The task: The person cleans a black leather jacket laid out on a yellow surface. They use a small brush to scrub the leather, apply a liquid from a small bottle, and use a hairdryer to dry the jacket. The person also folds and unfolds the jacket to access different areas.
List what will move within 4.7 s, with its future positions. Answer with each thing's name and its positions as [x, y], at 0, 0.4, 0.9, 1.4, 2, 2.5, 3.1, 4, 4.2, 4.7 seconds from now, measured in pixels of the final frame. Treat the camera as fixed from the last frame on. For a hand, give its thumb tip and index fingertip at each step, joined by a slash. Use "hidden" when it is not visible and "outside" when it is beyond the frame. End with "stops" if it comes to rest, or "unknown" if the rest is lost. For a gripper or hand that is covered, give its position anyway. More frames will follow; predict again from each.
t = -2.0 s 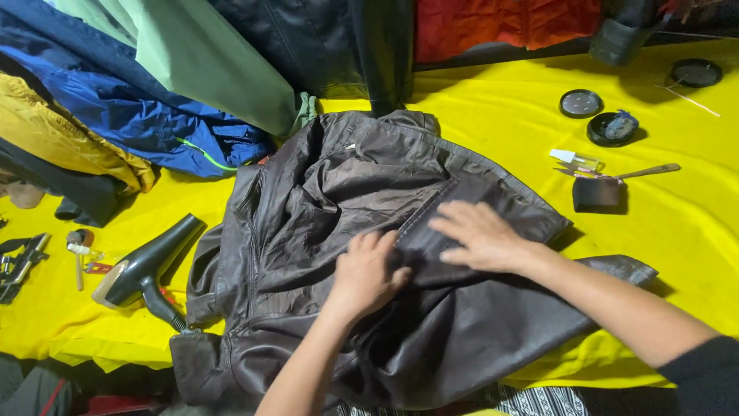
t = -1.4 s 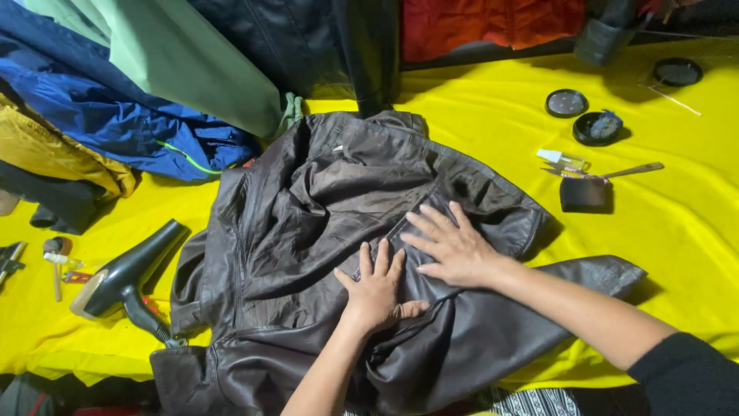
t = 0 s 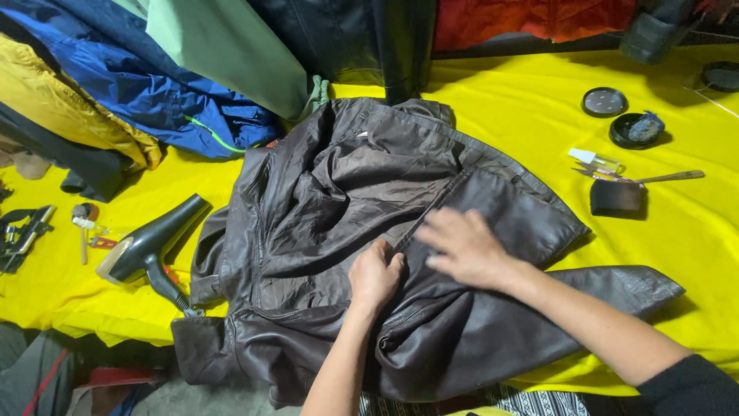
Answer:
left hand: [400, 258]/[391, 254] [400, 257]/[391, 255] [408, 260]/[394, 257] [401, 258]/[398, 245] [442, 310]/[445, 309] [407, 260]/[398, 251] [406, 259]/[399, 252] [324, 251]/[321, 246] [322, 249]/[320, 245] [292, 210]/[287, 204]
right hand: [428, 262]/[416, 233] [452, 257]/[443, 224] [453, 257]/[448, 229] [478, 211]/[487, 170] [511, 190]/[508, 198] [500, 196]/[505, 169] [460, 218]/[457, 190] [510, 195]/[509, 181] [508, 186]/[513, 178] [508, 175]/[515, 174]

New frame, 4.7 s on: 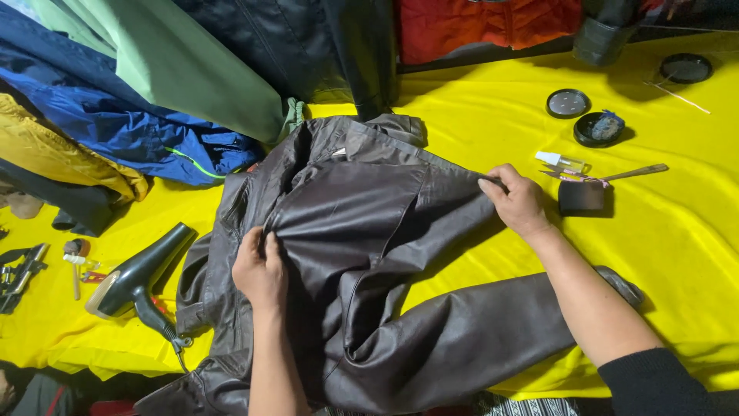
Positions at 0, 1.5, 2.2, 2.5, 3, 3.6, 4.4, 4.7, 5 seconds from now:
dark leather jacket: [358, 268] [343, 262] [306, 217] [321, 227] [316, 217] [303, 212] [305, 189] [344, 249] [340, 251]
left hand: [268, 234]/[263, 228] [396, 337]/[383, 312] [124, 214]/[150, 218] [245, 266]/[233, 279] [193, 300]/[203, 291] [194, 231]/[171, 245] [126, 293]/[143, 266] [225, 375]/[226, 339] [213, 281]/[219, 299]
right hand: [479, 182]/[486, 180] [472, 167]/[476, 151] [474, 187]/[475, 165] [473, 194]/[470, 173] [429, 128]/[427, 121] [440, 139]/[460, 121] [494, 92]/[498, 86] [520, 227]/[515, 214] [480, 142]/[486, 146]

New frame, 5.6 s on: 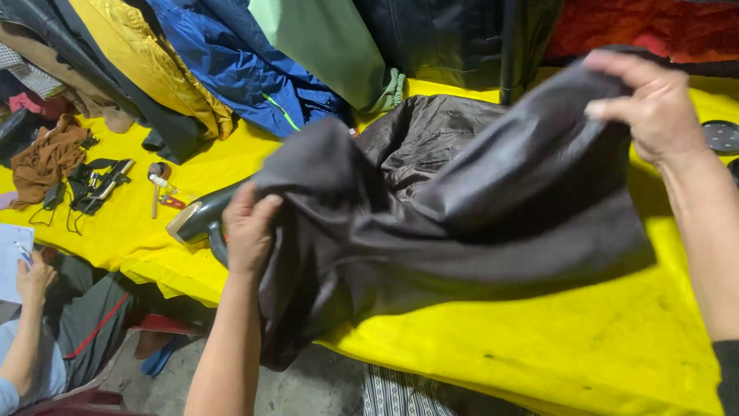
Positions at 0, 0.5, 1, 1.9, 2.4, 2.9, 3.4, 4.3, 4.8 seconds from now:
dark leather jacket: [427, 225] [417, 224] [423, 226] [423, 233] [421, 233] [424, 234] [421, 238] [412, 229] [413, 231]
dark sponge block: [732, 249] [732, 249] [732, 249] [732, 249] [732, 249] [732, 249] [732, 249] [552, 256] [547, 262]
left hand: [277, 196]/[277, 181] [339, 234]/[336, 213] [424, 190]/[424, 189] [473, 318]/[476, 274] [473, 292]/[468, 258] [474, 262]/[466, 198] [491, 311]/[484, 230] stops
right hand: [588, 113]/[592, 60] [589, 211]/[612, 185] [620, 280]/[604, 241] [525, 168]/[557, 148] [548, 162]/[589, 119] [522, 258]/[555, 203] [596, 227]/[598, 188] [546, 269]/[535, 245] [530, 264]/[523, 247]

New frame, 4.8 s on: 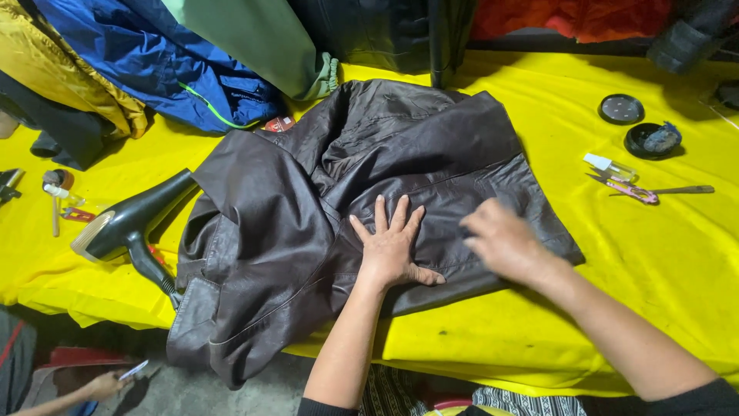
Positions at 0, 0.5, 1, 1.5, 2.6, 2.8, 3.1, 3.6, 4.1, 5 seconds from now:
dark sponge block: [485, 237] [497, 237] [523, 234] [476, 227] [474, 196] [441, 193] [472, 181] [493, 168] [532, 164] [519, 213]
right hand: [470, 241]/[463, 225] [496, 246]/[486, 234] [521, 245]/[513, 233] [474, 234]/[468, 226] [473, 201]/[468, 194] [435, 197]/[434, 186] [473, 184]/[470, 178] [493, 172]/[490, 161] [527, 172]/[531, 157] [517, 222]/[511, 207]

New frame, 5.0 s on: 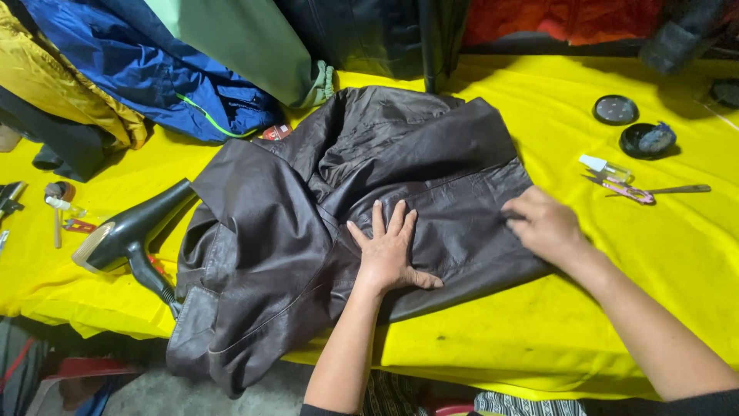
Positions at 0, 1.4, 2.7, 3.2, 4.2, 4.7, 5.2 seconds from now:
dark sponge block: [514, 215] [428, 244] [468, 179] [493, 199] [551, 230] [511, 219] [547, 199]
right hand: [512, 224]/[506, 209] [428, 252]/[419, 239] [466, 187]/[464, 170] [495, 205]/[488, 194] [549, 236]/[542, 221] [509, 227]/[500, 212] [537, 204]/[541, 185]

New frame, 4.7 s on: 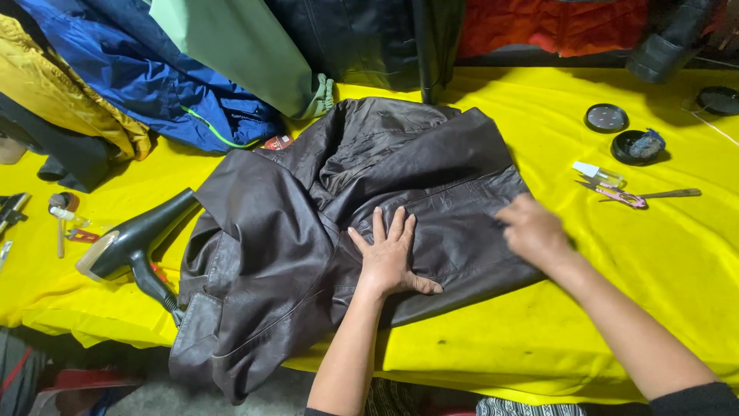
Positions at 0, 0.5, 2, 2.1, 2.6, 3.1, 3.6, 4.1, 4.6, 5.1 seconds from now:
dark sponge block: [508, 222] [542, 202] [596, 192] stops
small clear spray bottle with white cap: [596, 172] [596, 172] [599, 173] [599, 165] [492, 216] [456, 219] [464, 242] [458, 208] [452, 184] [489, 172]
right hand: [508, 231]/[498, 216] [534, 207]/[537, 190] [608, 178]/[606, 166] [602, 174]/[606, 161] [486, 220]/[470, 202] [447, 222]/[441, 210] [454, 239]/[442, 234] [447, 213]/[439, 191] [433, 191]/[442, 179] [474, 176]/[481, 163]

